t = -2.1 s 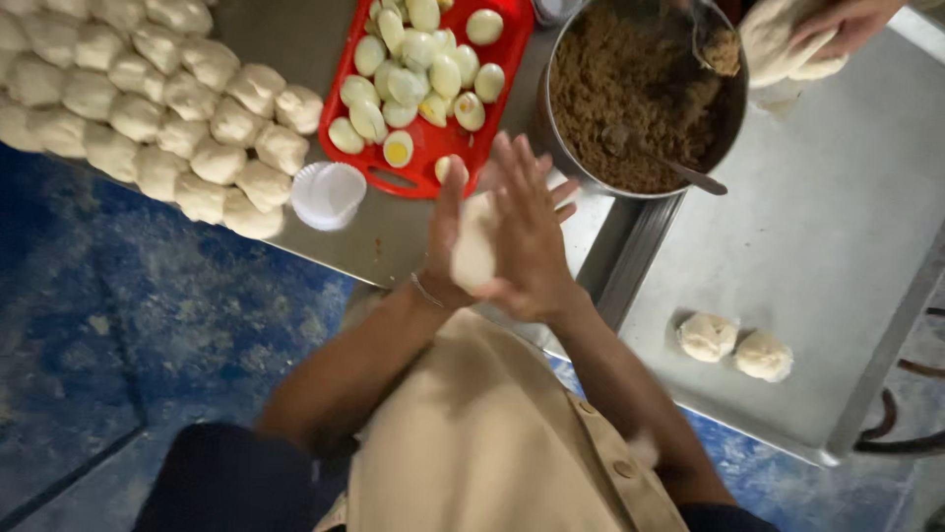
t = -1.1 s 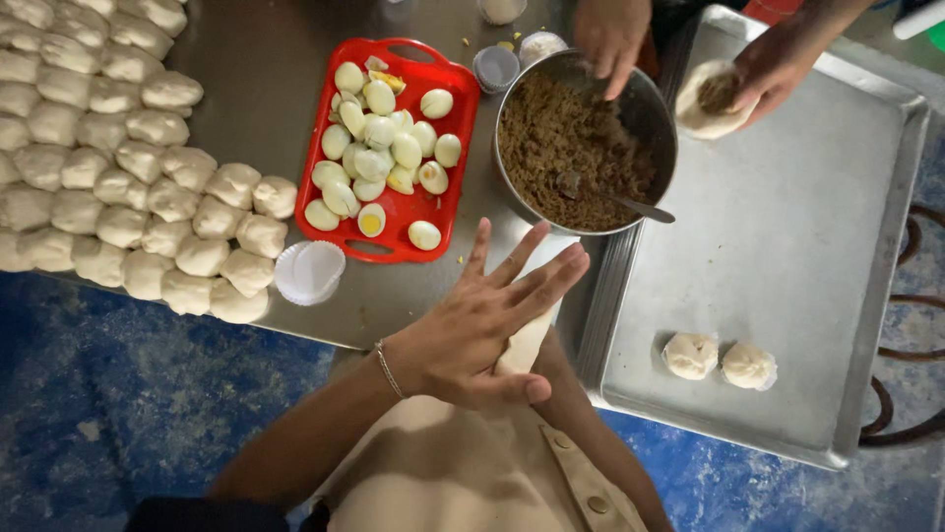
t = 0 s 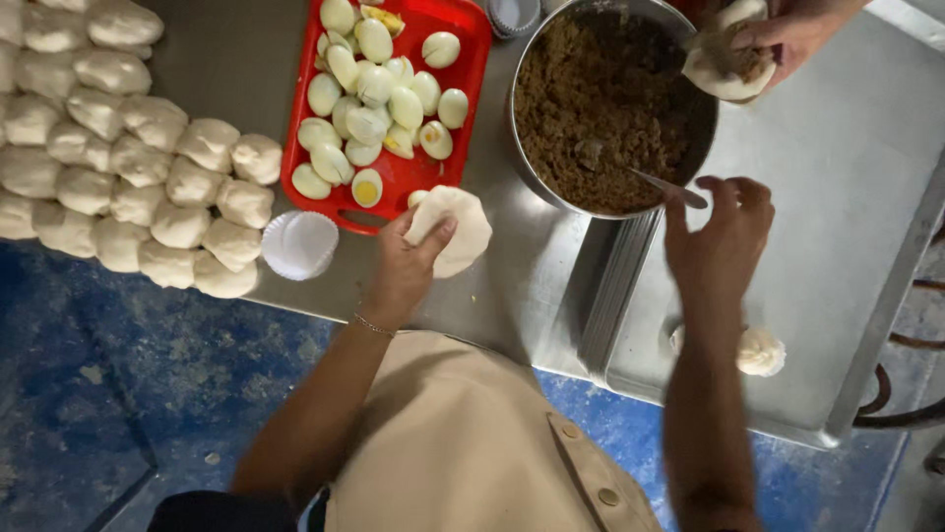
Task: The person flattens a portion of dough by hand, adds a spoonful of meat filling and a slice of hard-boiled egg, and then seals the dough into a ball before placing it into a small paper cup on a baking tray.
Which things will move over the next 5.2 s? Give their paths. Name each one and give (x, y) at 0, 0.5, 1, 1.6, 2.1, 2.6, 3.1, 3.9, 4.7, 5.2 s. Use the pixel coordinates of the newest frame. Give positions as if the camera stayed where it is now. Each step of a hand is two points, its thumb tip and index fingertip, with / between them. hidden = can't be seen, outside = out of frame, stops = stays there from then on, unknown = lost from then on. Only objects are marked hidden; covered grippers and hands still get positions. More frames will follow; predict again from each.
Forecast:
portion of white dough: (450, 232) (459, 250) (474, 222) (498, 224) (541, 210) (555, 200) (546, 201) (546, 202) (499, 224) (502, 218)
metal spoon: (647, 177) (626, 181) (609, 184) (612, 202) (637, 209) (585, 215) (604, 216) (603, 219) (618, 179) (644, 191)
spoonful of brown meat filling: hidden hidden hidden (578, 186) (601, 179) (558, 203) (547, 201) (542, 200) (496, 223) (501, 217)
left hand: (449, 223)/(455, 216) (463, 244)/(464, 219) (460, 209)/(474, 203) (482, 214)/(496, 201) (505, 183)/(541, 184) (507, 172)/(554, 170) (525, 185)/(549, 173) (551, 218)/(548, 177) (478, 214)/(496, 194) (483, 206)/(502, 189)
right hand: (672, 197)/(704, 190) (660, 192)/(663, 194) (609, 191)/(601, 186) (634, 209)/(630, 208) (662, 233)/(658, 227) (613, 270)/(612, 243) (619, 258)/(622, 240) (620, 259)/(620, 236) (629, 190)/(623, 187) (671, 204)/(673, 192)

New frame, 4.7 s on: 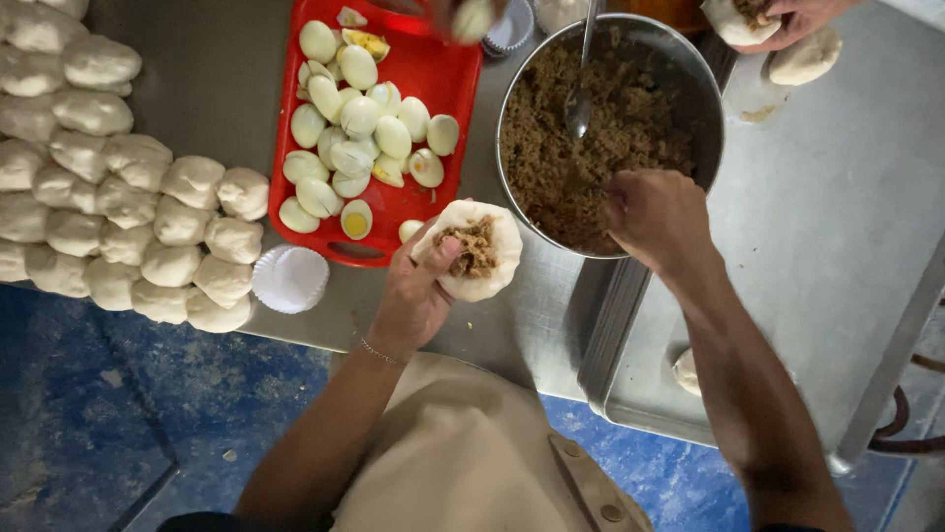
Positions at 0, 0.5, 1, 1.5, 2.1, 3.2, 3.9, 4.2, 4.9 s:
portion of white dough: (472, 250) (475, 243) (511, 245) (457, 260) (325, 368) (279, 348) (299, 325) (318, 315) (350, 304)
metal spoon: (602, 188) (629, 201) (600, 253) (617, 208) (625, 210) stops
slice of hard-boiled egg: (356, 220) (356, 220) (356, 220) (356, 220) (356, 220) (345, 226) (365, 213) (383, 214) (344, 302)
spoonful of brown meat filling: (470, 248) (474, 242) (511, 245) (455, 260) (323, 367) (275, 348) (298, 326) (316, 315) (349, 305)
left hand: (448, 242)/(469, 215) (453, 233)/(475, 210) (482, 231)/(512, 208) (442, 241)/(462, 213) (294, 363)/(317, 331) (237, 349)/(272, 307) (263, 322)/(292, 286) (296, 320)/(309, 287) (331, 302)/(346, 269)
right hand: (614, 198)/(609, 194) (658, 215)/(660, 201) (633, 284)/(634, 283) (644, 223)/(648, 217) (437, 289)/(437, 277) (358, 226)/(364, 203) (386, 219)/(379, 204) (392, 210)/(391, 199) (369, 293)/(365, 266)

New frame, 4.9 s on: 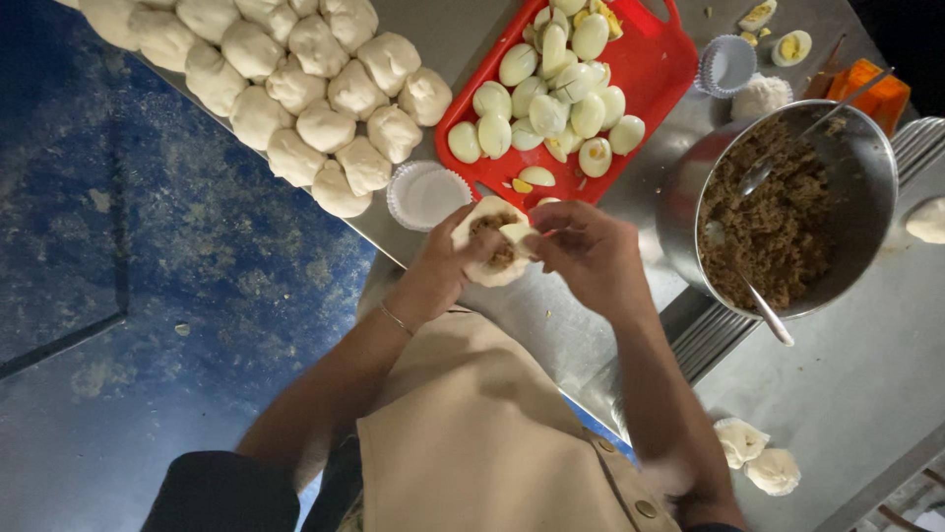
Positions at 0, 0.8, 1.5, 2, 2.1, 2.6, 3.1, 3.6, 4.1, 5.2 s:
portion of white dough: (493, 241) (486, 244) (491, 248) (470, 234) (472, 232) (478, 233) (510, 247) (557, 291) (553, 300) (558, 313)
slice of hard-boiled egg: (518, 236) (493, 240) (495, 245) (473, 229) (476, 230) (485, 232) (497, 244) (547, 287) (554, 301) (553, 313)
piece of egg yolk: (521, 186) (521, 186) (521, 186) (524, 189) (525, 190) (529, 194) (515, 243) (567, 288) (580, 324) (569, 331)
spoonful of brown meat filling: (492, 241) (486, 242) (493, 248) (472, 231) (473, 229) (478, 230) (512, 239) (557, 293) (554, 303) (559, 314)
left hand: (490, 230)/(498, 208) (492, 230)/(497, 216) (490, 235)/(499, 215) (464, 222)/(473, 198) (466, 222)/(476, 196) (475, 232)/(477, 193) (507, 246)/(515, 206) (553, 285)/(575, 232) (561, 303)/(584, 252) (572, 330)/(600, 283)
right hand: (532, 240)/(537, 215) (535, 259)/(549, 241) (589, 198)/(590, 185) (517, 190)/(510, 181) (519, 194)/(509, 183) (527, 201)/(538, 191) (525, 266)/(524, 247) (592, 349)/(623, 250) (585, 327)/(616, 280) (579, 328)/(584, 277)

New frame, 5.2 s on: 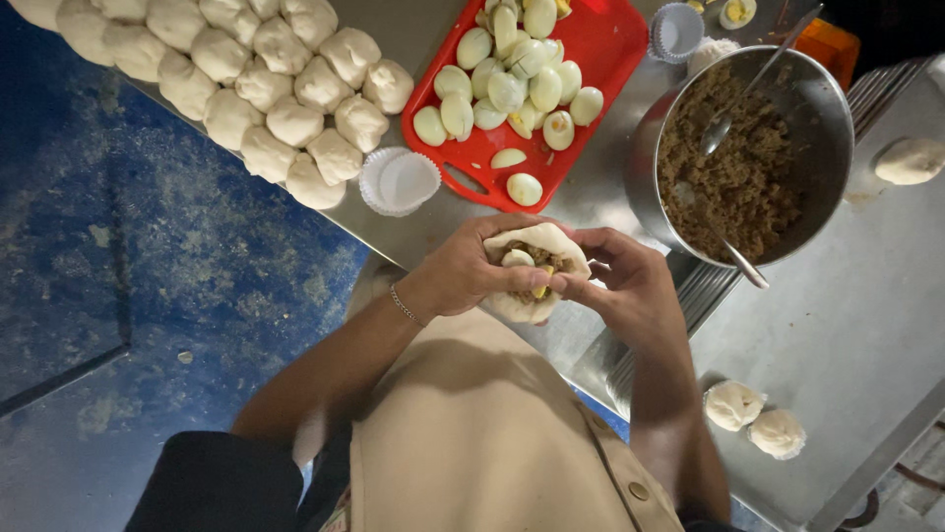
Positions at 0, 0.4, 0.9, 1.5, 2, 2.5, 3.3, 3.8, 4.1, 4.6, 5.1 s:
portion of white dough: (533, 270) (534, 268) (535, 276) (524, 267) (523, 264) (518, 261) (531, 244) (541, 237) (532, 225) (530, 231) (532, 237)
piece of egg yolk: (542, 282) (545, 277) (544, 299) (528, 292) (533, 286) (517, 282) (510, 264) hidden hidden hidden hidden
spoonful of brown meat filling: (532, 269) (533, 268) (535, 271) (522, 259) (526, 255) (518, 255) (529, 240) (537, 228) (532, 225) stops
left hand: (544, 281)/(569, 236) (547, 273)/(568, 234) (550, 293)/(573, 237) (537, 284)/(547, 231) (531, 285)/(551, 245) (531, 276)/(535, 242) (531, 258)/(535, 215) (540, 252)/(552, 217) (533, 238)/(541, 184) (538, 233)/(542, 193) (546, 245)/(558, 225)
right hand: (556, 283)/(557, 237) (569, 300)/(579, 257) (566, 301)/(580, 277) (553, 294)/(561, 259) (554, 289)/(563, 257) (542, 289)/(548, 256) (538, 271)/(554, 227) (557, 255)/(570, 229) (549, 256)/(556, 241) stops

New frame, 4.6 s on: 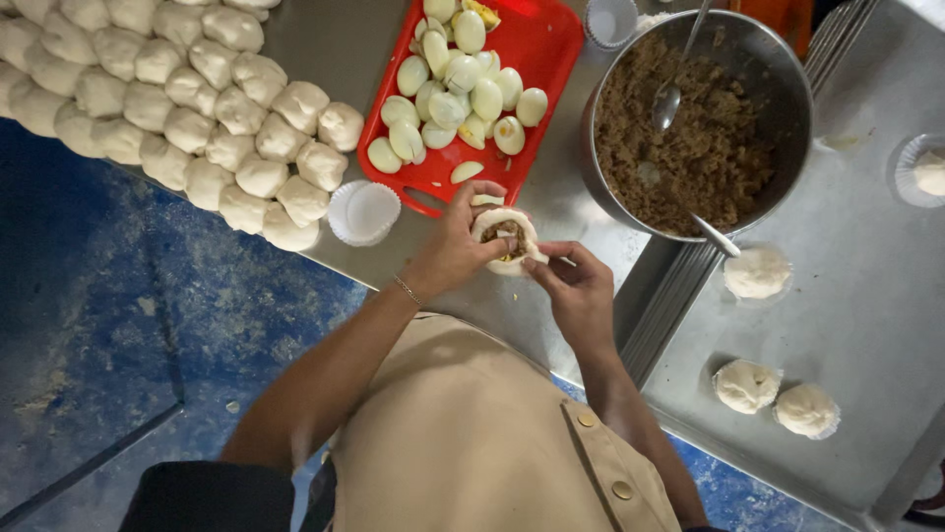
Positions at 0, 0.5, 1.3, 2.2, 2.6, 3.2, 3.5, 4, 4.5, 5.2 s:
portion of white dough: (505, 241) (507, 247) (506, 246) (512, 254) (511, 255) (507, 251) (517, 251) (517, 252) stops
left hand: (512, 242)/(508, 202) (519, 251)/(528, 230) (517, 259)/(528, 219) (503, 231)/(529, 212) (508, 258)/(530, 226) (501, 215)/(518, 224) (497, 217)/(535, 228) (504, 225)/(530, 228) (512, 209)/(533, 220) (500, 229)/(531, 219)
right hand: (527, 262)/(534, 246) (525, 267)/(533, 251) (521, 270)/(531, 247) (529, 269)/(538, 252) (516, 279)/(529, 242) (525, 281)/(531, 258) (533, 281)/(550, 242) (540, 284)/(551, 257) (533, 282)/(545, 255) (533, 289)/(541, 263)

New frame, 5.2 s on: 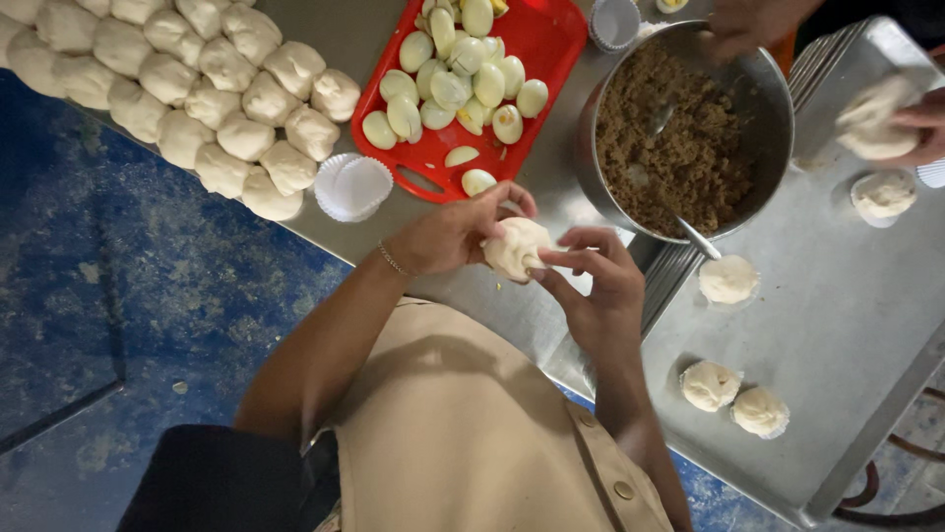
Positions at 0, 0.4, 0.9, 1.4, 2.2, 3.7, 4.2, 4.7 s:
portion of white dough: (518, 248) (518, 249) (524, 244) (509, 252) (478, 240) (470, 258) (640, 348) (677, 358)
white paper cup: (356, 186) (356, 186) (356, 186) (356, 186) (356, 186) (468, 259) (627, 344) (647, 358)
left hand: (504, 217)/(534, 210) (509, 199)/(540, 231) (506, 217)/(543, 219) (501, 188)/(553, 228) (471, 179)/(510, 225) (463, 195)/(507, 233) (636, 300)/(664, 327) (683, 358)/(672, 346)
right hand: (532, 279)/(543, 254) (524, 273)/(534, 242) (539, 267)/(552, 238) (526, 269)/(545, 230) (471, 309)/(501, 233) (471, 317)/(575, 264) (637, 380)/(678, 345) (711, 377)/(697, 348)

